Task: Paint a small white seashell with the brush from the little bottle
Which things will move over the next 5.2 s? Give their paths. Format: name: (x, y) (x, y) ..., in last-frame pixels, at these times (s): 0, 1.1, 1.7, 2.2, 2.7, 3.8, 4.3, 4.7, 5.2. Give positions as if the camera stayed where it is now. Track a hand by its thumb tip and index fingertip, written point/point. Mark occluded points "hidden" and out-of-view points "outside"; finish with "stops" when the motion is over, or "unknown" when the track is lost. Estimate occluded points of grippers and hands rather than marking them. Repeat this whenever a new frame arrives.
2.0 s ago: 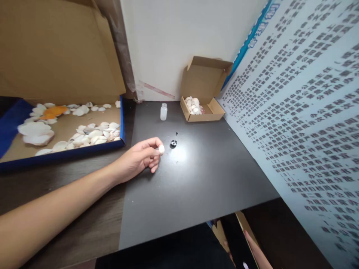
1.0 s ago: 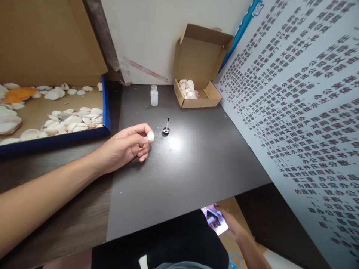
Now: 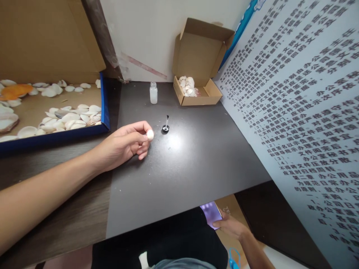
right hand: (213, 226)/(209, 214) (209, 204)/(207, 204) (205, 196)/(202, 200) (212, 224)/(207, 211) (211, 224)/(206, 210) (208, 199)/(205, 204) (207, 199)/(204, 203) (207, 204)/(204, 205) (209, 199)/(204, 203)

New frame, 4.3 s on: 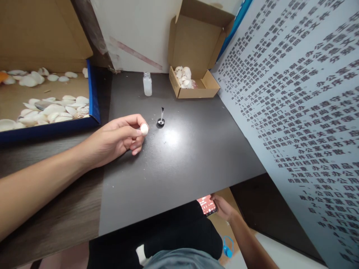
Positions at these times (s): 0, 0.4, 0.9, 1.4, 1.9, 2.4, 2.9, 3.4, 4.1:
right hand: (204, 192)/(201, 196) (203, 197)/(200, 198) (205, 192)/(201, 196) (206, 216)/(202, 207) (202, 206)/(201, 208) (207, 207)/(203, 202) (204, 200)/(200, 196) (201, 189)/(197, 191) (204, 187)/(199, 191)

